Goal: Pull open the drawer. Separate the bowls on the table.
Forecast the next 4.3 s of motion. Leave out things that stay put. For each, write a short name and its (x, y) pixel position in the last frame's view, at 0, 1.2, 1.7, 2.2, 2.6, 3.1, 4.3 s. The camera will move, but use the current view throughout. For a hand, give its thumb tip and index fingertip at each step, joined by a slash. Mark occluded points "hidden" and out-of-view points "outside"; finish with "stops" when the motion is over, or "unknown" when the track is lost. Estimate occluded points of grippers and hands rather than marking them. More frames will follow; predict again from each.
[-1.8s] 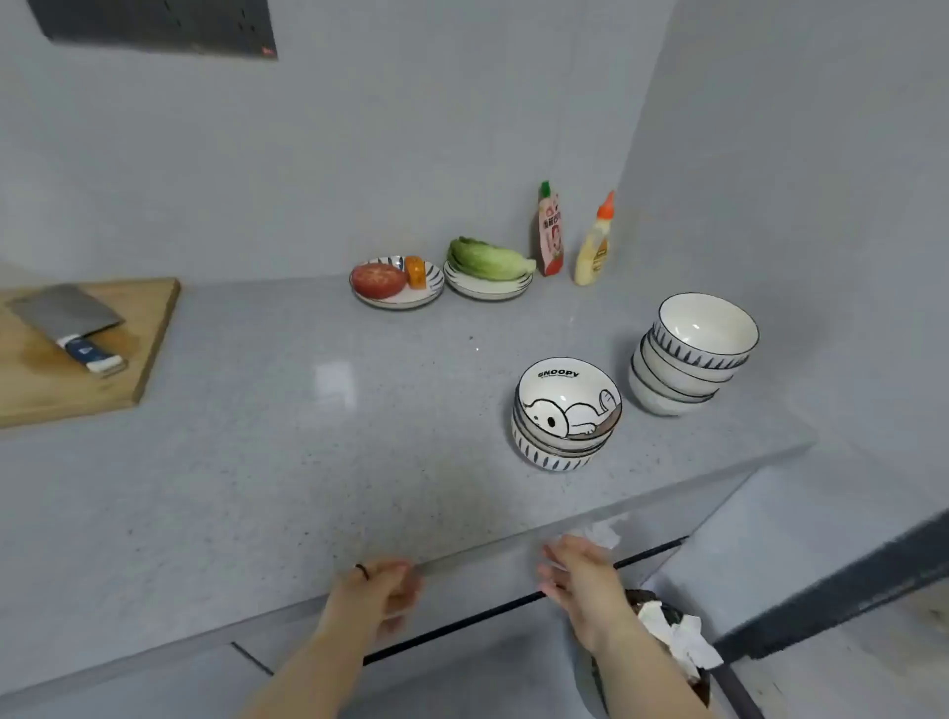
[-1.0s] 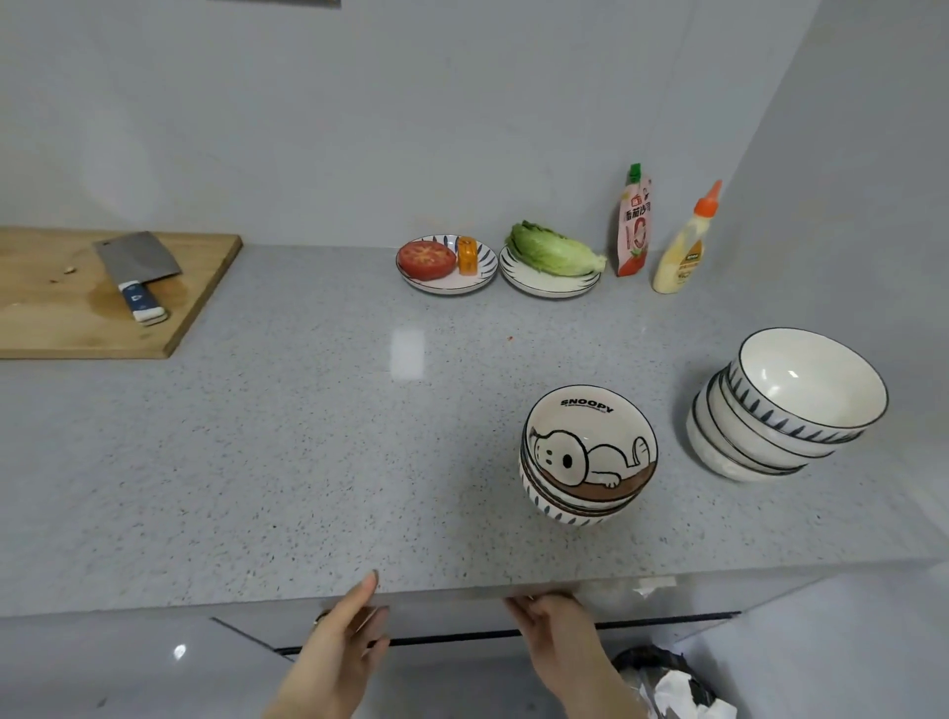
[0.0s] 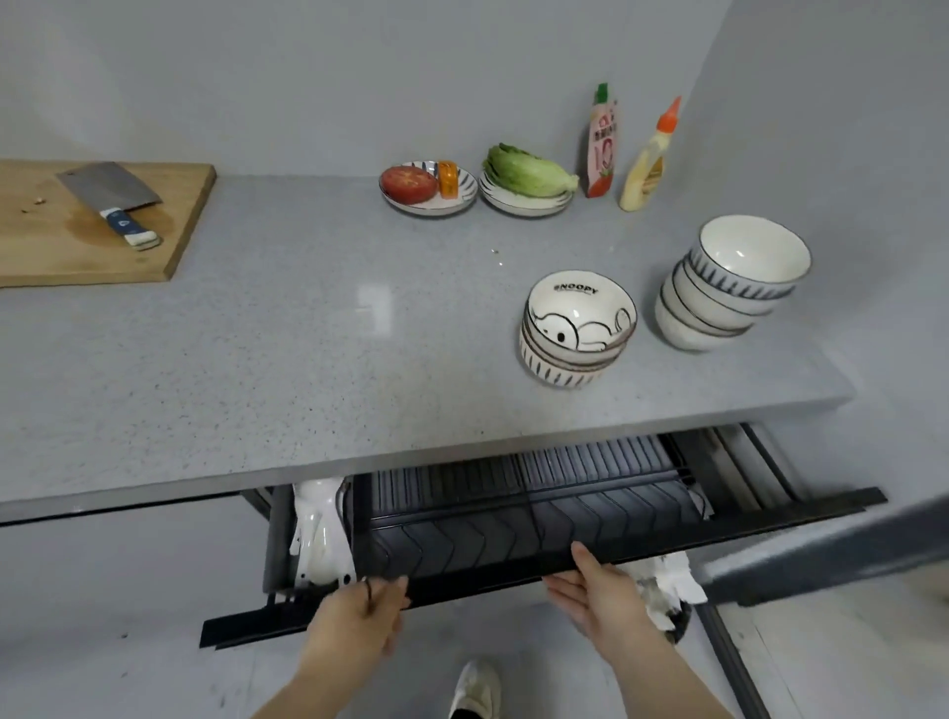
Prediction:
dish rack drawer: (526, 526) (516, 545) stops
bowl with lying Snoopy and brown patch: (580, 314) (580, 314) (570, 313) (578, 283) (453, 268) (386, 344) (387, 345)
plain white bowl with dark rim: (568, 363) (568, 363) (568, 363) (568, 363) (568, 363) (568, 363) (575, 318)
left hand: (396, 575)/(400, 621) (501, 425)/(511, 420) (544, 325)/(526, 317) (533, 298)/(536, 292) (398, 292)/(419, 286) (338, 360)/(352, 355) (517, 306)/(507, 289)
right hand: (568, 550)/(557, 561) (606, 416)/(601, 407) (612, 319)/(607, 321) (624, 292)/(620, 291) (497, 266)/(491, 266) (424, 338)/(422, 341) (625, 309)/(619, 316)

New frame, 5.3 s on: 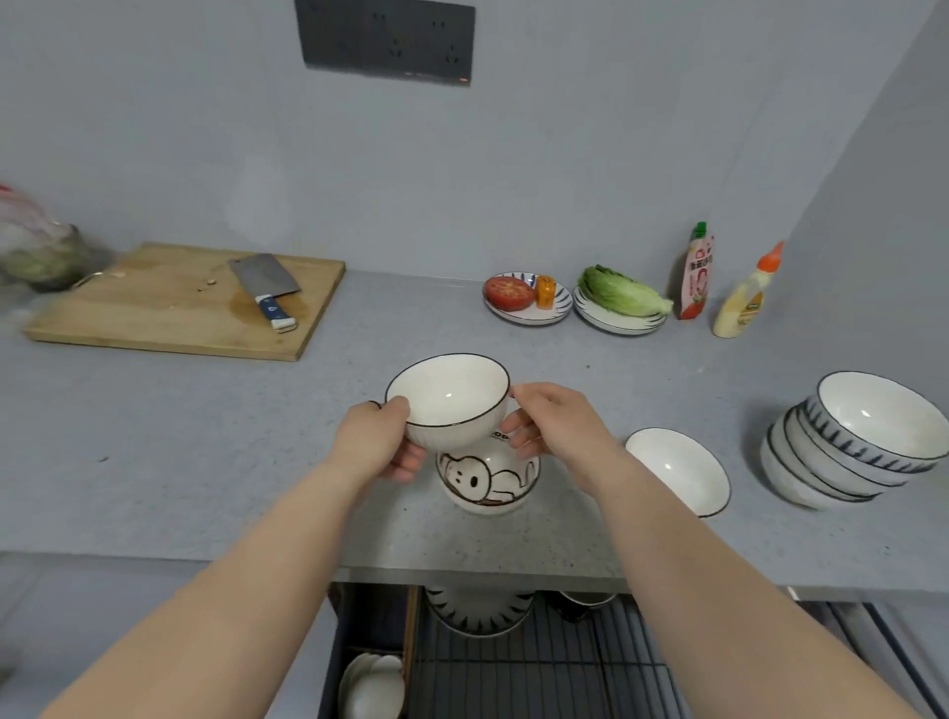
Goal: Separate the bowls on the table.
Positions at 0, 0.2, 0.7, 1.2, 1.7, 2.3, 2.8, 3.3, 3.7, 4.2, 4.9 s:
plain white bowl with dark rim: (448, 399) (370, 411) (361, 456) stops
blue striped bowl: (881, 421) (881, 421) (881, 421) (881, 421) (881, 421) (884, 419) (806, 373) (690, 459) stops
Snoopy bowl with brown side: (845, 468) (845, 468) (845, 468) (845, 468) (845, 468) (845, 468) (845, 468) (845, 468) (845, 468) (862, 439) (889, 390)
left hand: (400, 409)/(417, 435) (325, 431)/(336, 428) (323, 478)/(332, 472) (348, 412)/(355, 417) (631, 436)/(658, 445) (664, 460)/(692, 463) (658, 424)/(642, 399) (676, 493)/(643, 417) (674, 493)/(643, 420) (665, 449)/(650, 417) (631, 438)/(625, 411)
right hand: (509, 386)/(496, 400) (404, 429)/(414, 406) (388, 481)/(402, 455) (555, 418)/(546, 406) (946, 427)/outside (948, 450)/(947, 452) (875, 378)/(845, 381) (735, 458)/(716, 460) (725, 452)/(716, 453) (905, 446)/(925, 455) (946, 425)/(912, 421)

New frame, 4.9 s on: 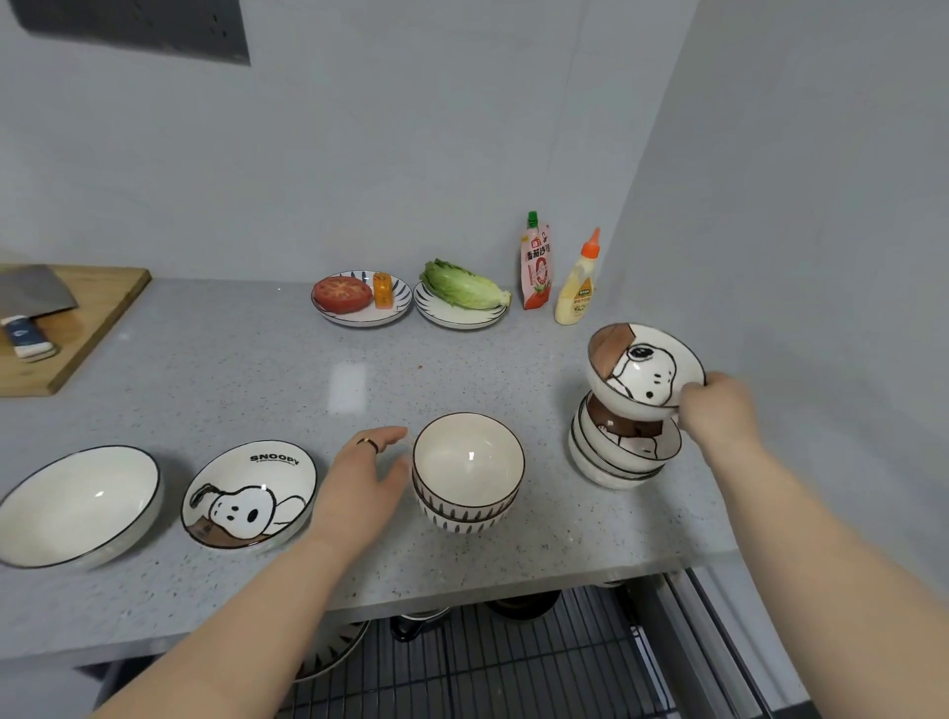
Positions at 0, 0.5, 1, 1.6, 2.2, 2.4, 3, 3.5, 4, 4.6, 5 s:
Snoopy bowl with brown side: (645, 371) (330, 397) (233, 480) (230, 495) stops
bowl with brown-capped cartoon character: (632, 436) (632, 436) (632, 436) (632, 436) (632, 424) (629, 427) (506, 350) (259, 446) (282, 459) (293, 465) (293, 465)
white ribbed bowl with dark rim: (618, 468) (618, 468) (618, 468) (618, 468) (618, 468) (618, 468) (618, 468) (618, 468) (618, 468) (618, 468) (624, 432)
left hand: (400, 448)/(402, 418) (236, 465)/(223, 412) (182, 510)/(181, 478) (206, 494)/(209, 455) (369, 461)/(383, 437) (366, 457)/(378, 439) (248, 490)/(263, 469) (191, 520)/(171, 462) (237, 502)/(244, 445) (240, 488)/(229, 443) (276, 462)/(287, 418)
right hand: (694, 399)/(673, 397) (405, 389)/(396, 392) (314, 457)/(318, 453) (349, 409)/(374, 391) (655, 438)/(681, 446) (662, 463)/(658, 461) (552, 367)/(537, 357) (321, 430)/(320, 421) (329, 442)/(339, 437) (656, 445)/(681, 442) (644, 469)/(643, 483)

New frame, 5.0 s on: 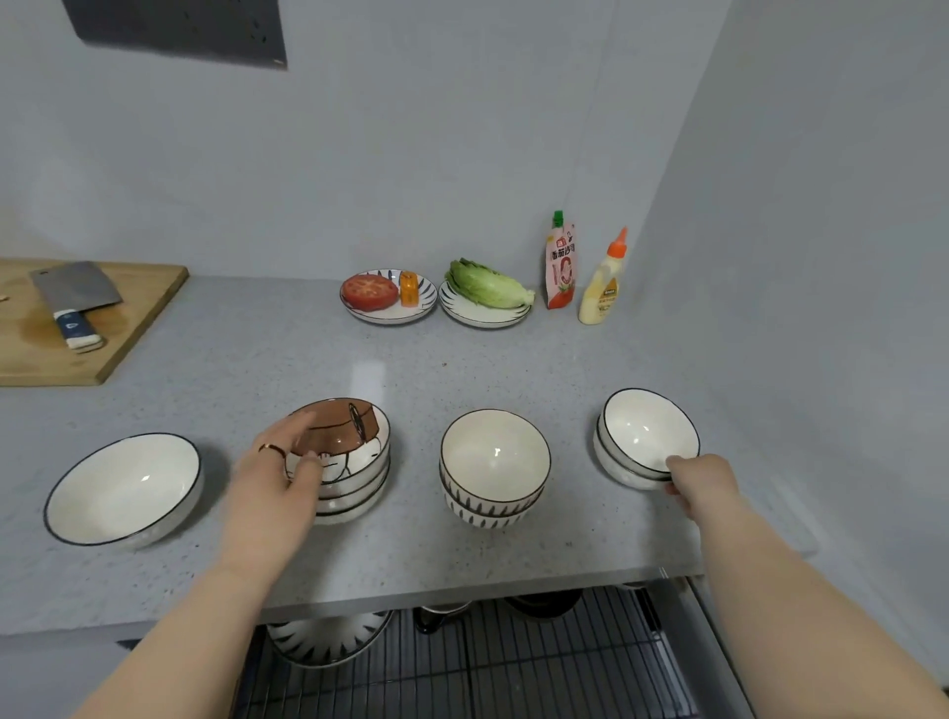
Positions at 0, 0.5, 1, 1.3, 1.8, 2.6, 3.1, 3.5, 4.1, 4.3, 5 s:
white ribbed bowl with dark rim: (649, 433) (662, 427) (633, 392) (561, 388) (449, 389) (120, 455) (97, 462) (94, 476) (99, 483) (91, 482) (110, 497)
white Snoopy outline bowl: (626, 476) (626, 476) (626, 476) (626, 476) (651, 429) (335, 403) (334, 425) (324, 434) (314, 434) stops
left hand: (309, 453)/(319, 410) (478, 431)/(501, 412) (580, 415)/(573, 392) (509, 409)/(510, 396) (397, 412)/(416, 409) (57, 462)/(86, 462) (33, 478)/(60, 481) (45, 503)/(56, 493) (51, 465)/(74, 464) (66, 465)/(91, 453) (86, 461)/(111, 446)
right hand: (669, 470)/(668, 484) (702, 451)/(695, 450) (662, 407)/(648, 396) (681, 441)/(705, 437) (676, 469)/(660, 471) (380, 433)/(360, 432) (380, 443)/(374, 437) (378, 444)/(363, 455) (228, 485)/(193, 505) (135, 519)/(135, 507) (201, 467)/(219, 453)

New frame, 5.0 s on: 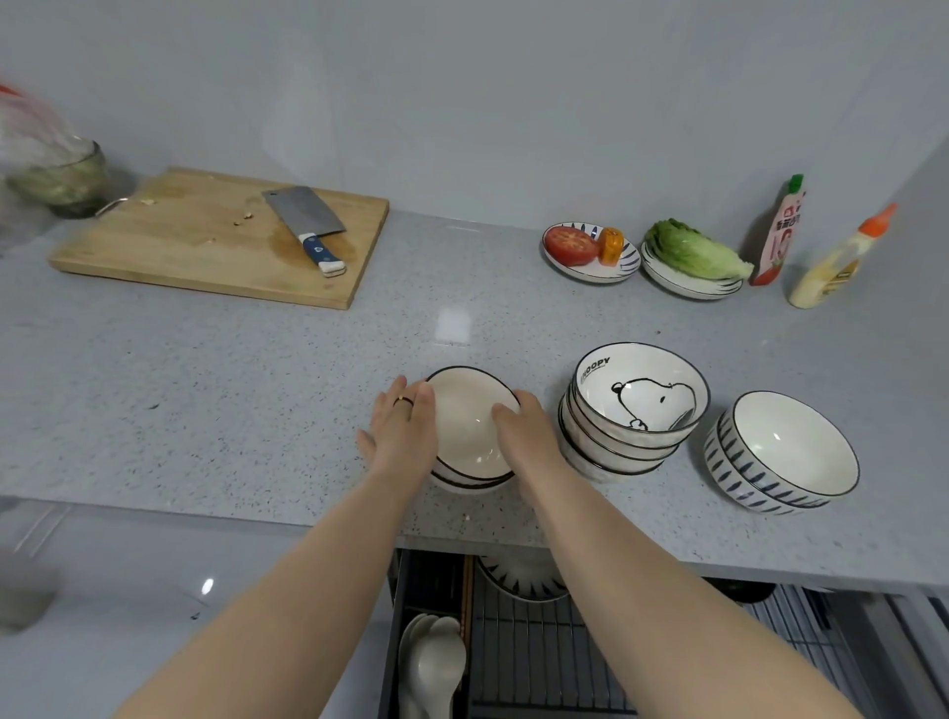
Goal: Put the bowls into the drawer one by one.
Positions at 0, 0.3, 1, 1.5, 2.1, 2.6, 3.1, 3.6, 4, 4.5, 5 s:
plain white bowl with dark rim: (469, 486) (469, 486) (469, 486) (469, 486) (469, 486) (469, 486) (477, 446) (505, 510) outside outside outside
white ribbed bowl with dark rim: (469, 426) (475, 412) (449, 422) outside outside outside outside stops
left hand: (417, 386)/(413, 373) (428, 369)/(429, 354) (361, 379)/(400, 380) (411, 660)/(392, 603) outside/(388, 668) outside/(399, 666) (432, 438)/(388, 418) (448, 515)/(453, 468) outside/(501, 686) outside outside
right hand: (500, 407)/(497, 394) (498, 393)/(500, 378) (500, 394)/(477, 342) (548, 682)/(547, 609) outside/(510, 682) outside/(517, 687) (502, 444)/(528, 428) (530, 485)/(519, 478) outside/(619, 664) outside/(572, 692) outside

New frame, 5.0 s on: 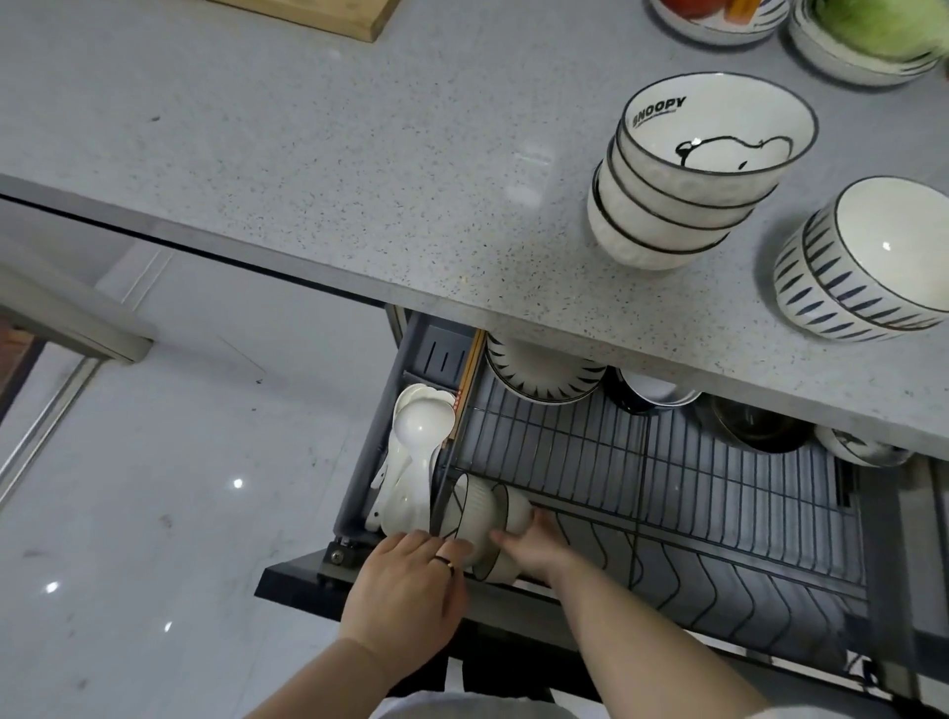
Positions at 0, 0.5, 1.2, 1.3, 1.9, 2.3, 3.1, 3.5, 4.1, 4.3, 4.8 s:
plain white bowl with dark rim: (507, 531) (533, 549) (533, 549) (533, 549) (533, 549) (533, 549) (533, 549) (533, 549) hidden hidden hidden
blue striped bowl: (820, 313) (820, 313) (820, 313) (820, 313) (820, 313) (820, 313) (820, 313) (820, 313) (849, 267) (847, 289) (728, 515)
blue striped bowl: (893, 252) (893, 252) (927, 239) outside (714, 490) (598, 550) (552, 544) (566, 557) stops
left hand: (460, 583)/(466, 586) (653, 417)/(655, 401) (877, 253)/(816, 230) (885, 259)/(859, 233) (622, 504)/(650, 488) (539, 577)/(541, 580) (532, 563)/(538, 569) (660, 417)/(663, 393) (819, 277)/(785, 242) (793, 316)/(789, 272) (614, 508)/(608, 476)
right hand: (484, 530)/(521, 510) (822, 383)/(797, 388) outside outside (750, 549)/(743, 415) (584, 548)/(618, 483) (522, 540)/(570, 493) (890, 397)/(868, 400) (904, 296)/(889, 282) (937, 312)/(923, 295) (774, 526)/(761, 457)

